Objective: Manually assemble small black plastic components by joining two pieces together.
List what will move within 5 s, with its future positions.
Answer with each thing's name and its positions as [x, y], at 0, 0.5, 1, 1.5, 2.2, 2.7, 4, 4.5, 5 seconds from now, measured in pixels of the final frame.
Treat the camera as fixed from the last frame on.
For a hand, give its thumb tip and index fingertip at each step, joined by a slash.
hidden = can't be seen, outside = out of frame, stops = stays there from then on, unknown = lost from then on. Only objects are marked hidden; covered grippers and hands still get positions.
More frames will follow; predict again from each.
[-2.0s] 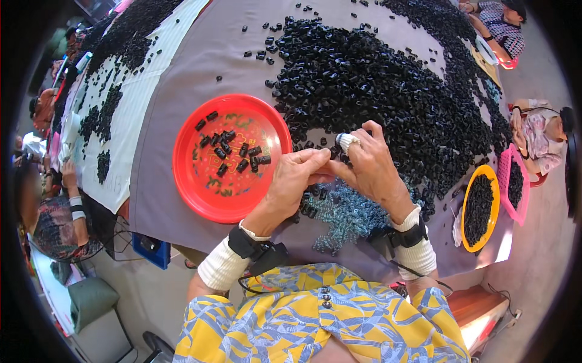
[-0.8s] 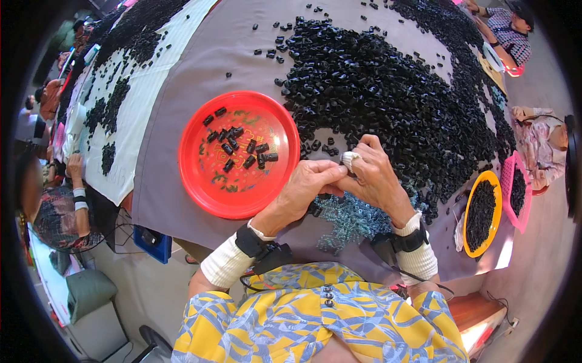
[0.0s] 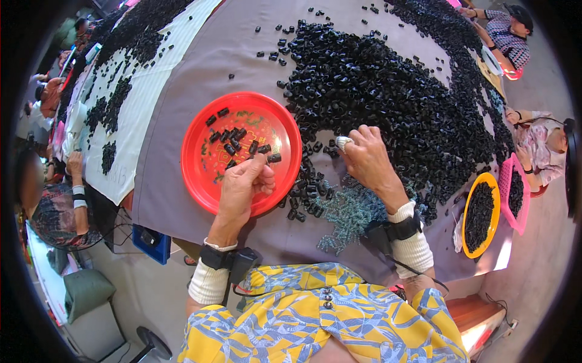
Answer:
small black plastic piece: hidden hidden [318, 152] [307, 150] [311, 151] [318, 154] [325, 156] [329, 163] [331, 164]
left hand: [258, 156]/[268, 172] [298, 155]/[305, 158] [313, 152]/[320, 147] [299, 153]/[306, 144] [302, 152]/[309, 145] [312, 155]/[317, 148] [331, 163]/[332, 148] [332, 170]/[330, 156] [333, 172]/[332, 158]
right hand: [345, 153]/[344, 151] [322, 147]/[322, 142] [348, 150]/[356, 142] [349, 165]/[348, 158] [345, 170]/[344, 166] [338, 161]/[347, 159] [342, 158]/[349, 151] [339, 167]/[351, 164] [341, 168]/[351, 163]

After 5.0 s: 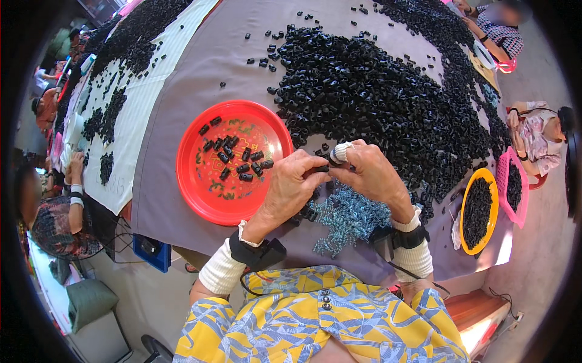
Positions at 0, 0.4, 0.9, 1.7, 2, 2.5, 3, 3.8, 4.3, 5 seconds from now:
small black plastic piece: [322, 168] [315, 161] [313, 155] [314, 157] [310, 154] [304, 149] [304, 149] [317, 156] stops
left hand: [325, 176]/[323, 162] [320, 170]/[318, 155] [318, 164]/[316, 151] [319, 164]/[317, 150] [319, 162]/[319, 149] [304, 156]/[306, 146] [305, 154]/[307, 145] [320, 163]/[319, 150] stops
right hand: [332, 171]/[342, 166] [324, 161]/[332, 153] [322, 154]/[330, 151] [321, 151]/[330, 158] [318, 148]/[330, 151] [332, 152]/[336, 148] [328, 148]/[332, 148] [334, 161]/[337, 157] [333, 159]/[338, 156] [330, 165]/[336, 156]

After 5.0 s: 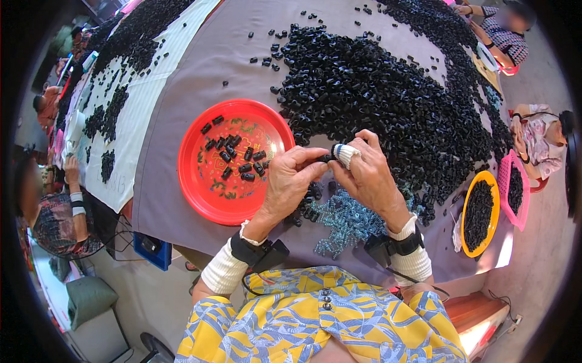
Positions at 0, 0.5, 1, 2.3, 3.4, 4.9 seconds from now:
left hand: [323, 165]/[325, 152] [320, 166]/[322, 154] [319, 167]/[322, 155] [318, 166]/[322, 155] [321, 166]/[327, 156] [318, 158]/[331, 167]

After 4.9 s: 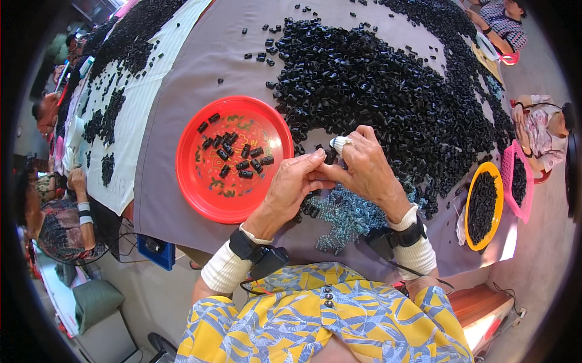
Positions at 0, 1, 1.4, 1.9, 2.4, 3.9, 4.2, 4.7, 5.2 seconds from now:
left hand: [316, 153]/[330, 162] [327, 162]/[335, 168] [331, 159]/[336, 169] [337, 164]/[340, 173] [320, 159]/[327, 160] [327, 171]/[332, 178] [318, 162]/[330, 171] [329, 165]/[336, 170] [288, 165]/[290, 163]
right hand: [323, 167]/[341, 160] [329, 173]/[344, 166] [332, 170]/[347, 163] [333, 168]/[348, 163] [324, 177]/[341, 151] [328, 182]/[343, 165] [331, 175]/[347, 165] [327, 176]/[344, 163] [330, 171]/[341, 162]

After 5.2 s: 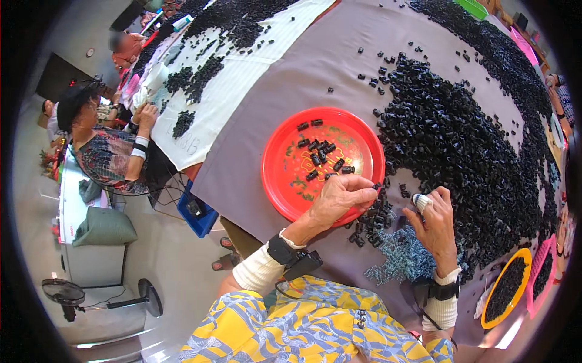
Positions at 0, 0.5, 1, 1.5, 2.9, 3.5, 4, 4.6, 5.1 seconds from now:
small black plastic piece: [376, 187] [351, 191] hidden hidden hidden hidden hidden hidden hidden
left hand: [373, 192]/[374, 191] [348, 198]/[344, 190] [352, 196]/[352, 189] [365, 197]/[367, 194] [373, 202]/[376, 200] [382, 205]/[384, 205] [381, 199]/[383, 199] stops
right hand: [405, 211]/[417, 206] [407, 211]/[417, 209] [396, 210]/[388, 202] [272, 293]/[259, 281] [307, 295]/[298, 301] [350, 308]/[331, 285] [434, 229]/[428, 223] [421, 196]/[426, 196] [427, 208]/[432, 206]

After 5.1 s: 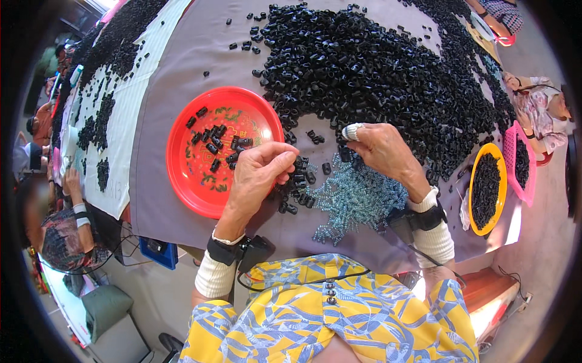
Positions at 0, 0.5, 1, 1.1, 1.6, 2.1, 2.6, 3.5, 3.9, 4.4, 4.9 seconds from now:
red round plastic tray: [226, 152] [226, 152] [226, 152] [226, 152] [226, 152] [226, 152] [224, 152] [214, 149] [238, 147] [231, 147] [225, 140]
right hand: [350, 144]/[356, 140] [345, 147]/[348, 141] [335, 155]/[335, 151] [336, 154]/[337, 151] [329, 155]/[333, 153] [315, 157]/[322, 152] [281, 152]/[285, 145] [267, 140]/[268, 136] [296, 146]/[296, 139] [288, 145]/[287, 138] [281, 140]/[284, 132]

